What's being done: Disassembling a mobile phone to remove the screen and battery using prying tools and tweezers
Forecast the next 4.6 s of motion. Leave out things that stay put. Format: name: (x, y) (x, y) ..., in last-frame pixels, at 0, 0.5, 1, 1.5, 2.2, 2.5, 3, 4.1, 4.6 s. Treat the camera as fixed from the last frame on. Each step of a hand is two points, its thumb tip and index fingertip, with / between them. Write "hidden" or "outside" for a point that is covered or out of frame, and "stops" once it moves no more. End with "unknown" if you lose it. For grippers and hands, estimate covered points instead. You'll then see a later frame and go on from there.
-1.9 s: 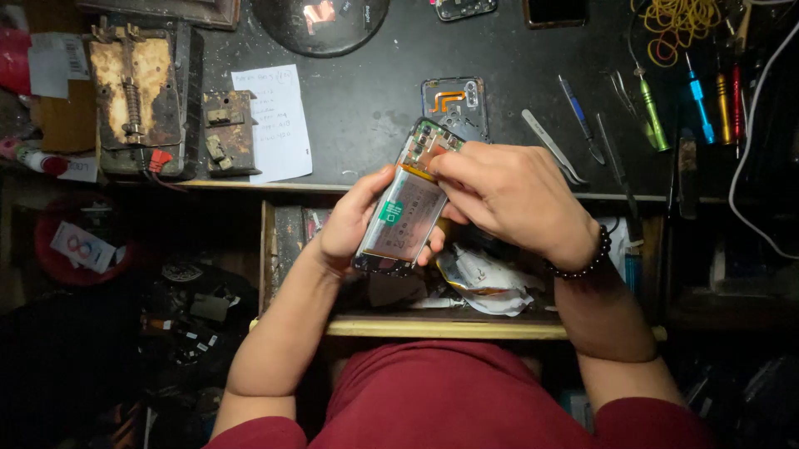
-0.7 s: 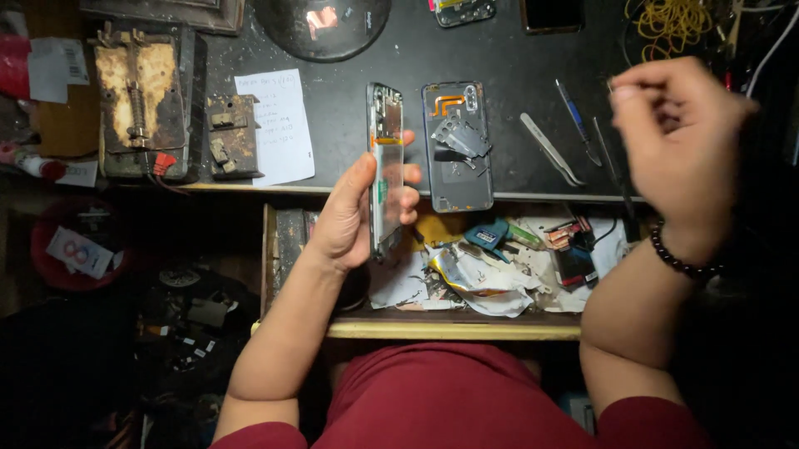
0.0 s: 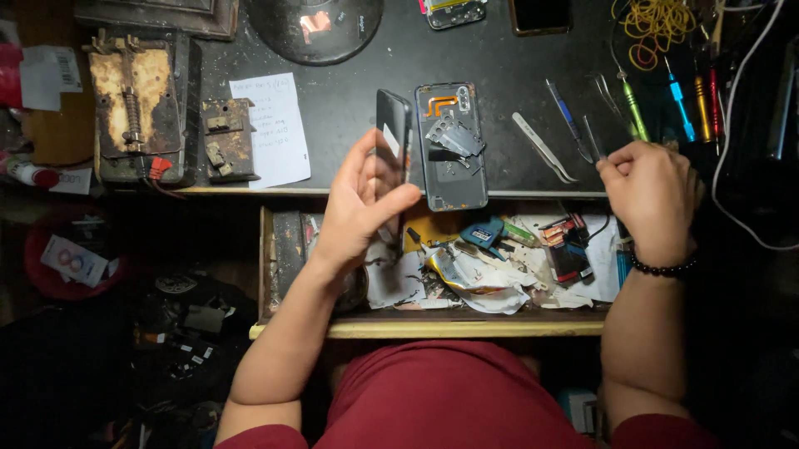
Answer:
phone chassis with battery: (399, 168) (395, 177) (410, 166) (385, 171) (382, 174) (381, 175) (380, 180) (385, 184) (388, 186)
phone screen panel: (391, 156) (390, 177) (395, 167) (381, 172) (380, 174) (378, 175) (376, 180) (378, 184) (369, 189)
flat metal prying blade: (601, 160) (619, 161) (579, 206) (510, 255) (472, 243) (471, 243) (463, 253) (450, 238) (461, 258)
small white label sticker: (391, 140) (399, 147) (385, 133) (369, 136) (368, 142) (367, 144) (370, 151) (367, 156) (361, 160)
left hand: (414, 190)/(384, 130) (425, 192)/(356, 130) (398, 170)/(392, 151) (402, 173)/(406, 161) (390, 163)/(402, 163) (392, 160)/(404, 160) (404, 169)/(406, 164) (330, 146)/(383, 136) (405, 188)/(351, 148)
right hand: (604, 163)/(610, 169) (620, 169)/(621, 164) (588, 203)/(554, 201) (475, 213)/(463, 182) (444, 215)/(438, 199) (444, 213)/(435, 197) (438, 218)/(426, 194) (435, 222)/(422, 209) (413, 227)/(413, 220)

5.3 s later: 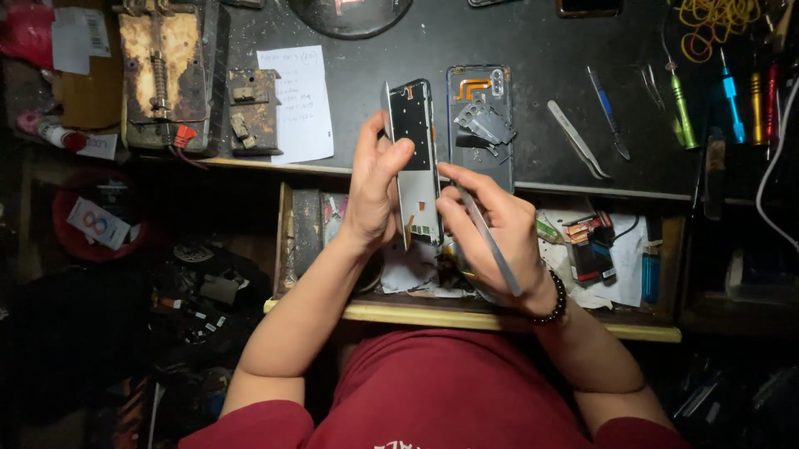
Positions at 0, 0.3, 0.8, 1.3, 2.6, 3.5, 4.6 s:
phone chassis with battery: (416, 165) (417, 164) (419, 164) (461, 154) (519, 135) (491, 141) (393, 163)
phone screen panel: (397, 166) (391, 166) (389, 166) (390, 164) (384, 163) (347, 154) (332, 144)
flat metal prying blade: (487, 237) (509, 248) (478, 233) (498, 208) (570, 196) (549, 192) (433, 198)
left hand: (412, 138)/(401, 109) (400, 139)/(404, 115) (396, 136)/(412, 116) (373, 138)/(401, 128) (365, 110)/(422, 103) (328, 112)/(338, 123) (304, 111)/(316, 121)
right hand: (445, 200)/(440, 168) (475, 192)/(457, 156) (454, 215)/(448, 212) (480, 207)/(484, 234) (534, 190)/(539, 218) (512, 193)/(517, 219) (413, 204)/(414, 223)

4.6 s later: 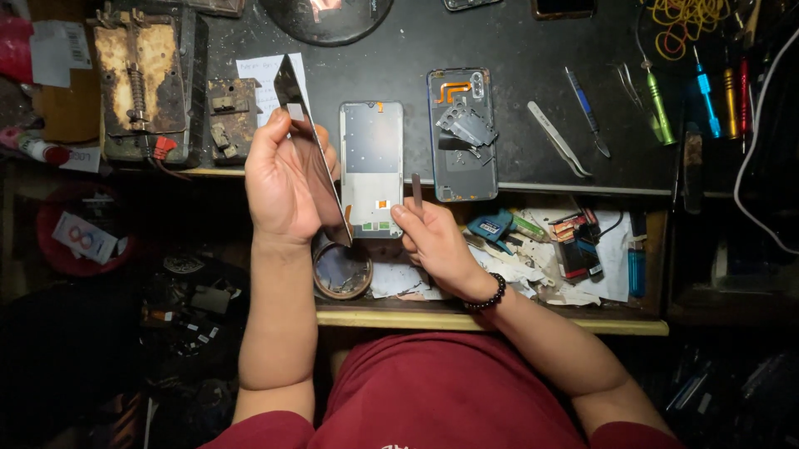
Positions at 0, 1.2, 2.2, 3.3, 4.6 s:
phone screen panel: (312, 152) (333, 141) (434, 171) (436, 162) (439, 175)
flat metal prying blade: (417, 202) (435, 232) hidden hidden hidden
small white label sticker: (286, 85) (327, 107) (425, 140) (428, 135) (448, 143)
left hand: (283, 120)/(296, 130) (310, 113)/(310, 110) (407, 172)/(423, 163) (414, 179)/(429, 174) (402, 184)/(415, 173)
right hand: (398, 209)/(399, 228) (432, 244)/(424, 245) (514, 185)/(511, 139) (445, 177)/(428, 140) (458, 140)/(459, 141)

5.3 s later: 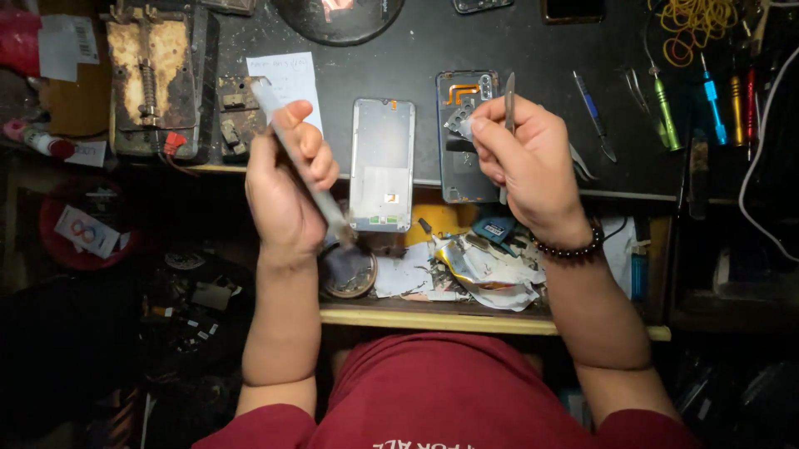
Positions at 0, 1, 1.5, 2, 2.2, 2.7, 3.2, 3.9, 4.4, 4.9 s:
phone chassis with battery: (382, 165) (382, 165) (382, 165) (382, 165) (382, 165) (382, 165) (390, 159) (426, 133) (434, 149) (427, 151)
phone screen panel: (302, 162) (297, 285) (327, 250) (352, 241) (335, 235) stops
flat metal prying blade: (508, 131) (537, 155) (526, 162) (523, 169) (524, 168) (522, 174) (524, 175) (529, 169) (489, 196) (450, 223)
small white label sticker: (466, 127) (499, 152) (486, 157) (486, 159) (487, 158) (485, 162) (488, 163) (480, 167) (439, 172) (434, 172)
left hand: (285, 128)/(305, 116) (273, 264)/(262, 242) (307, 241)/(277, 225) (322, 236)/(291, 230) (321, 235)/(286, 231) (408, 180)/(345, 136) (411, 178)/(366, 131) (387, 120)/(440, 111) (382, 128)/(455, 127) (396, 125)/(451, 131)
right hand: (474, 122)/(473, 121) (507, 147)/(505, 144) (495, 155)/(494, 151) (493, 157)/(490, 153) (494, 157)/(491, 153) (493, 159)/(489, 156) (496, 161)/(493, 158) (489, 169)/(483, 165) (451, 192)/(435, 170) (450, 211)/(430, 177)

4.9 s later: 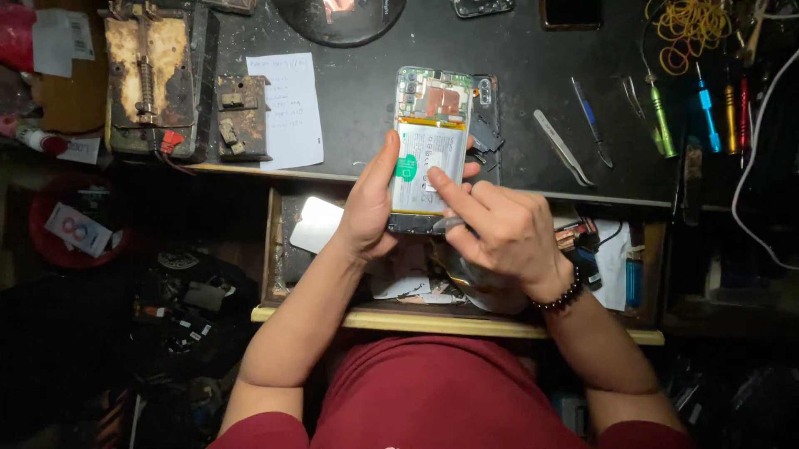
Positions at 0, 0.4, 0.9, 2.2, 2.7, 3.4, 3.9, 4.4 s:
phone chassis with battery: (428, 151) (432, 157) (430, 162) (437, 196) (439, 199) (441, 182) (429, 164) (423, 159)
flat metal prying blade: (449, 223) (461, 229) (537, 159) (462, 182) (463, 185) (463, 170) (463, 156) (461, 151)
small white label sticker: (434, 172) (439, 181) (436, 187) (443, 217) (446, 218) (448, 201) hidden hidden
left hand: (398, 124)/(452, 131) (442, 157)/(443, 139) (441, 164)/(441, 151) (397, 147)/(475, 177) (402, 149)/(475, 182) (399, 157)/(467, 178) (404, 171)/(438, 139) (401, 177)/(421, 134)
right hand: (450, 212)/(430, 177) (461, 228)/(440, 197) (535, 167)/(529, 142) (481, 184)/(478, 168) (481, 188)/(488, 171) (450, 166)/(456, 157) (426, 162)/(429, 159) (423, 168)/(427, 160)

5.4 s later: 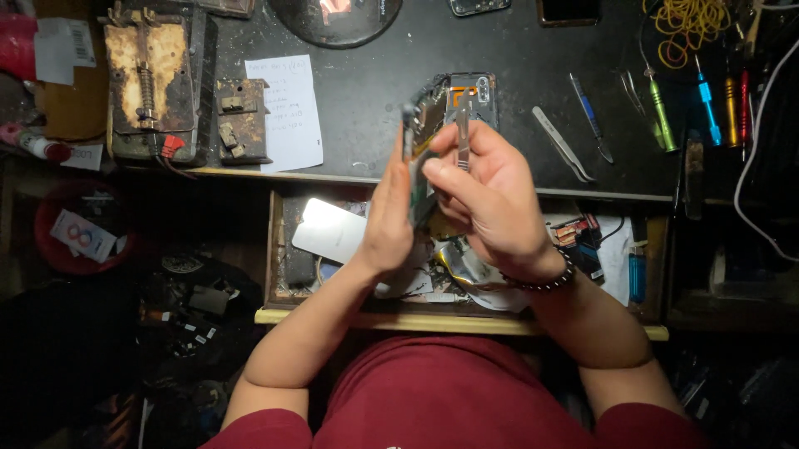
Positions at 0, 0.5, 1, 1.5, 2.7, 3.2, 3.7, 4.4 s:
phone chassis with battery: (424, 156) (412, 150) (406, 141) (404, 146) (418, 153) (432, 152) (433, 154) (441, 152)
flat metal prying blade: (463, 147) (576, 112) (468, 189) hidden hidden hidden hidden (621, 108)
small white label sticker: hidden (424, 157) (427, 155) (425, 162) (432, 165) (440, 166) (442, 171) (449, 172)
left hand: (402, 165)/(412, 116) (381, 137)/(436, 117) (361, 138)/(430, 107) (366, 150)/(434, 118) (377, 141)/(448, 130) (435, 203)/(444, 145) (438, 176)/(442, 138) (442, 170)/(461, 138)
right hand: (430, 163)/(434, 150) (581, 125)/(576, 108) (487, 195)/(465, 181) (448, 199)/(424, 182) (446, 198)/(425, 183) (460, 197)/(426, 175) (587, 135)/(566, 121) (635, 126)/(628, 107)

